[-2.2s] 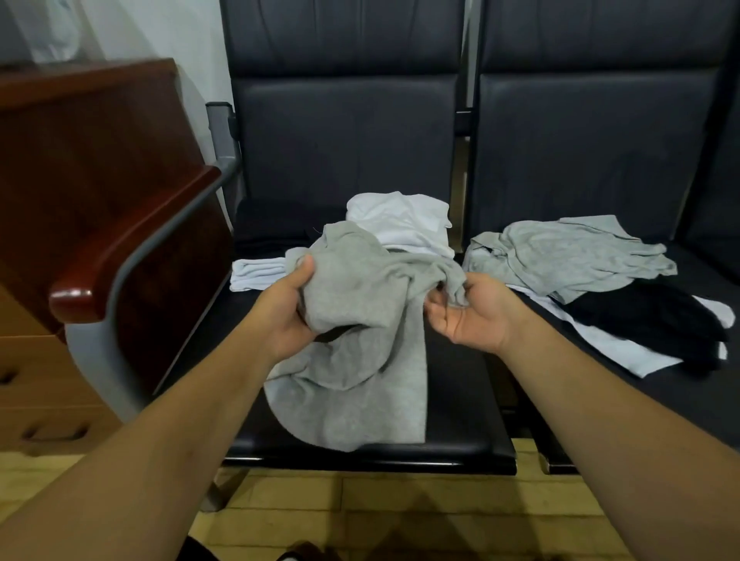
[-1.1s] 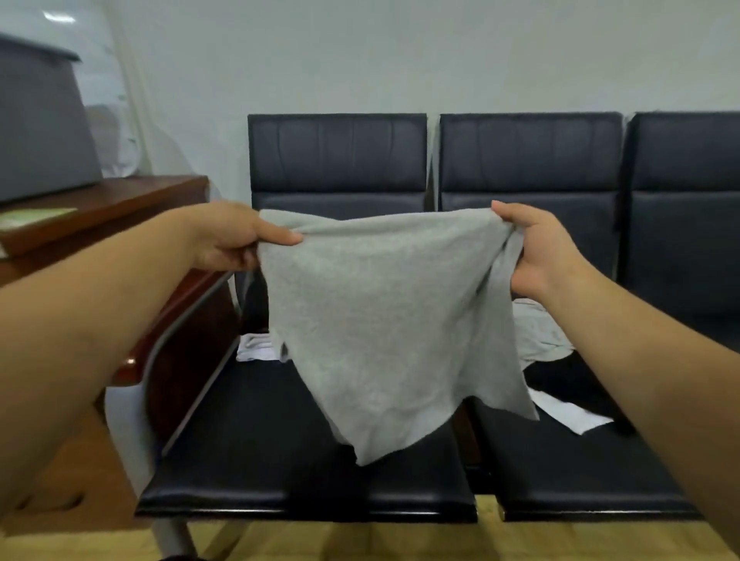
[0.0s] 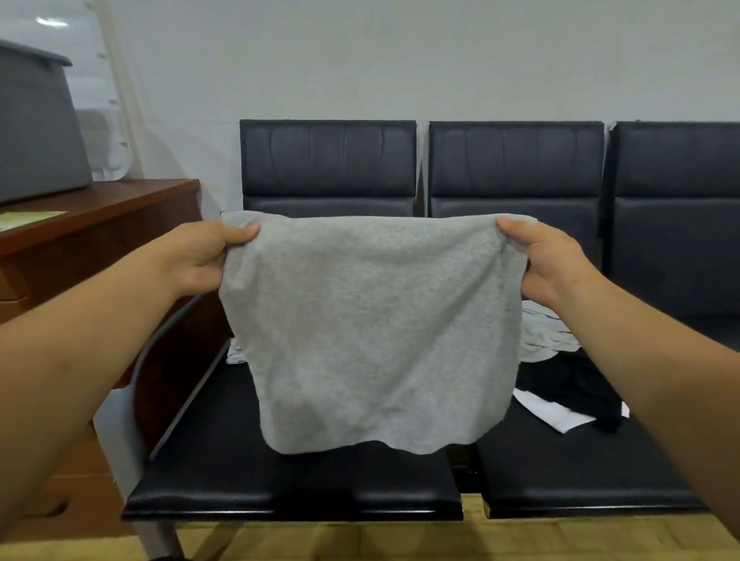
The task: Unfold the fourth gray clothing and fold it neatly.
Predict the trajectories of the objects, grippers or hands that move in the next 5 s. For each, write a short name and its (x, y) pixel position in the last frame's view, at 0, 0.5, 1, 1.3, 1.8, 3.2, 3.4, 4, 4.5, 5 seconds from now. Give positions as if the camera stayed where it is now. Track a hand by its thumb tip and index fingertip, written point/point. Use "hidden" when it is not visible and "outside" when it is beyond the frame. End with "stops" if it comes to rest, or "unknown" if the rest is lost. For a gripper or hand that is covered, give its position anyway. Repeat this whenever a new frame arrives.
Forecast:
gray garment: (379, 330) (383, 329) (371, 321) (361, 261) (337, 395) (336, 424) (333, 423) (353, 426) (380, 419) (369, 383)
left hand: (264, 233)/(273, 230) (257, 239)/(258, 234) (254, 228)/(258, 218) (228, 188)/(221, 176) (205, 348)/(211, 354) (281, 409)/(246, 398) (275, 410)/(252, 399) (370, 368)/(361, 369) (354, 388)/(336, 390) (363, 361)/(371, 360)
right hand: (494, 219)/(492, 224) (498, 238)/(500, 239) (474, 233)/(485, 229) (488, 197)/(490, 194) (456, 349)/(454, 348) (350, 429)/(357, 401) (346, 432)/(350, 402) (402, 372)/(378, 390) (409, 415)/(411, 410) (411, 403)/(399, 415)

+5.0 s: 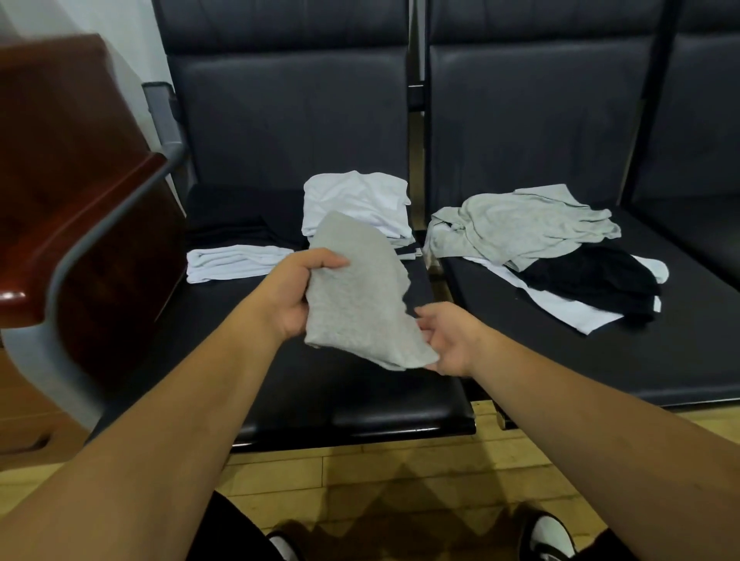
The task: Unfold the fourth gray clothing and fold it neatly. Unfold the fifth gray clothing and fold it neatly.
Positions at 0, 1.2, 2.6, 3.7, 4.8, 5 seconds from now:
gray garment: (361, 295) (253, 210) (243, 209) stops
gray garment: (523, 227) (523, 227) (523, 227) (533, 197) (351, 282) (362, 326)
left hand: (351, 268)/(362, 267) (211, 199)/(202, 191) (534, 257)/(526, 242) (588, 50)/(579, 73) (307, 80)/(311, 125) (312, 284)/(294, 292)
right hand: (413, 313)/(399, 327) (257, 196)/(281, 190) (597, 266)/(612, 249) (668, 60)/(659, 78) (395, 167)/(374, 185) (368, 180)/(387, 221)

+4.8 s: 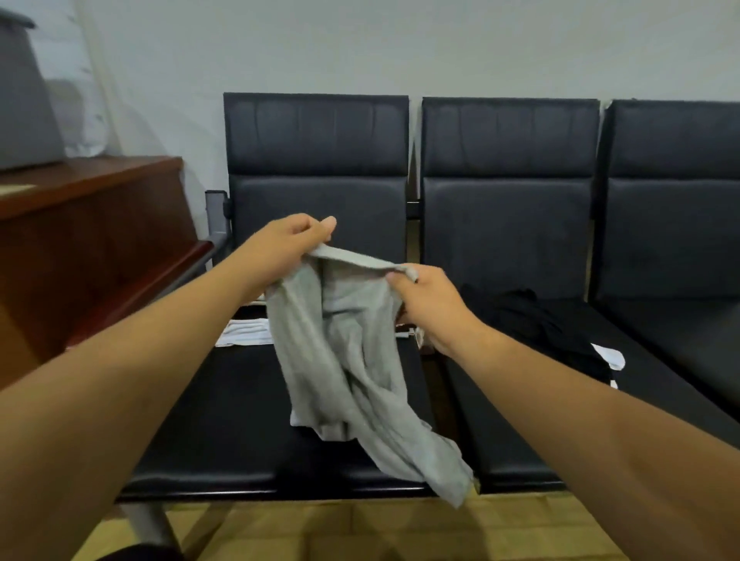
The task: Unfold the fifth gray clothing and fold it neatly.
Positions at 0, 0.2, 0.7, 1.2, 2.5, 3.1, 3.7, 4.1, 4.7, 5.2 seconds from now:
gray garment: (353, 353) (359, 392) (352, 399) (313, 403) (332, 385) (350, 326) (346, 322) (342, 309) (339, 278) (338, 287)
left hand: (337, 223)/(336, 244) (326, 348)/(311, 354) (299, 377)/(294, 393) (256, 365)/(228, 377) (250, 311)/(273, 306) (211, 171)/(224, 179) (198, 179)/(206, 168) (213, 168)/(213, 175) (206, 149)/(199, 140) (179, 263)/(187, 264)
right hand: (389, 272)/(374, 282) (370, 280)/(382, 306) (380, 264)/(373, 263) (342, 357)/(351, 361) (413, 301)/(404, 302) (454, 208)/(442, 202) (468, 209)/(451, 189) (463, 191)/(458, 184) (463, 170)/(465, 169) (468, 252)/(469, 248)

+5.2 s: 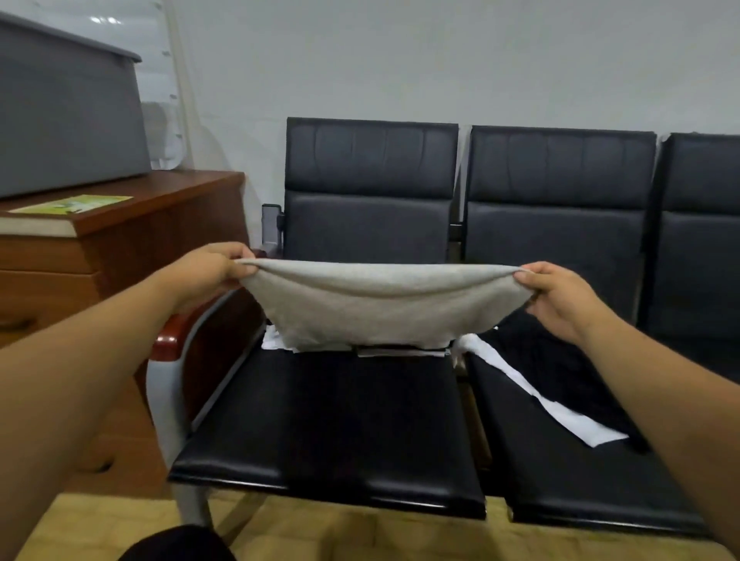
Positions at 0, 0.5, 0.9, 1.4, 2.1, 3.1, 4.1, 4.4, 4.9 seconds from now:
gray garment: (382, 303) (380, 411) (377, 408) (372, 408) (367, 405) (393, 428) (387, 365) (369, 331) (321, 289)
left hand: (251, 273)/(257, 274) (264, 374)/(274, 375) (284, 353)/(283, 356) (289, 356)/(286, 357) (315, 389)/(300, 388) (399, 363)/(393, 374) (379, 325)/(389, 334) (347, 304)/(354, 311) (304, 274)/(292, 261)
right hand: (514, 281)/(516, 277) (489, 373)/(483, 376) (475, 367)/(475, 370) (464, 368)/(458, 370) (391, 406)/(395, 385) (401, 395)/(410, 395) (408, 348)/(386, 364) (391, 309)/(389, 313) (338, 279)/(347, 277)

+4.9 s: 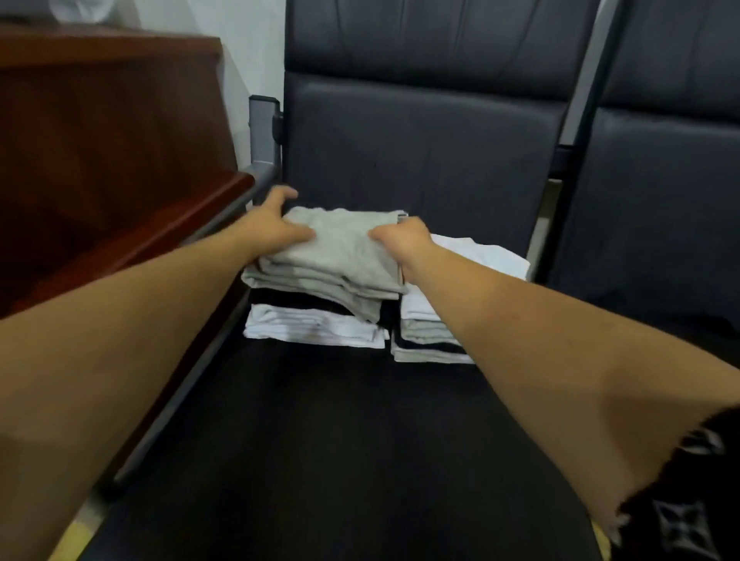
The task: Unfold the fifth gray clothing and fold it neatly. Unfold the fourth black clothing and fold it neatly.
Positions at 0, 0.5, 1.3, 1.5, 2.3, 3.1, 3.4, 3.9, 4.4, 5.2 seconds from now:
gray garment: (341, 246) (314, 328) stops
black garment: (630, 315) (630, 315) (630, 315) outside outside outside (647, 456) (586, 513) outside (546, 553)
left hand: (314, 221)/(294, 196) (322, 234)/(321, 237) (733, 395)/(654, 365) (690, 384)/(636, 381) outside unknown
right hand: (370, 232)/(384, 228) (444, 273)/(440, 273) outside outside outside unknown

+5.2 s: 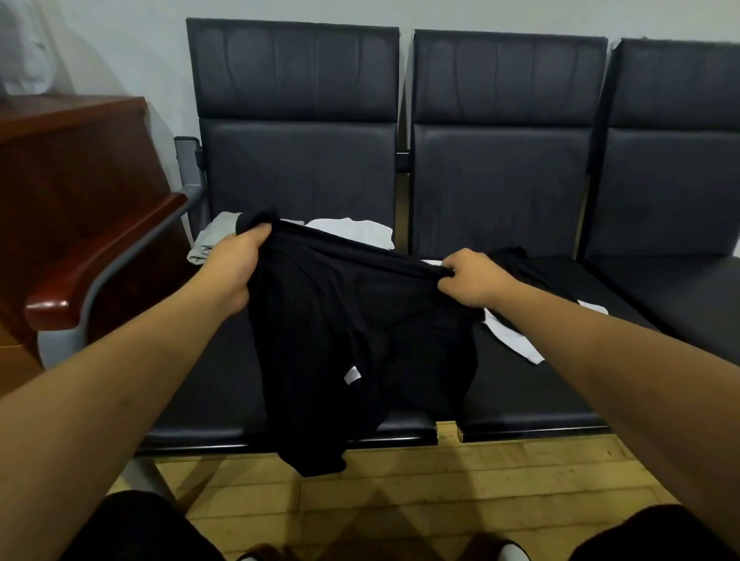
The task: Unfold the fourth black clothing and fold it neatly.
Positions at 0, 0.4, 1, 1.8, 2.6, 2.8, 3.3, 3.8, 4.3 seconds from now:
black garment: (353, 335) (343, 312) (339, 207) (302, 368) (286, 374) (286, 375) (311, 335) (320, 299) (310, 236)
left hand: (275, 224)/(279, 225) (242, 224)/(246, 223) (234, 171)/(227, 171) (227, 318)/(235, 315) (219, 346)/(228, 335) (212, 354)/(218, 338) (200, 296)/(205, 284) (188, 175)/(193, 176) (153, 121)/(163, 130)
right hand: (445, 281)/(445, 288) (444, 224)/(431, 217) (437, 100)/(422, 116) (321, 357)/(317, 349) (282, 350)/(301, 349) (293, 358)/(294, 359) (377, 232)/(363, 237) (407, 192)/(396, 206) (424, 161)/(417, 165)

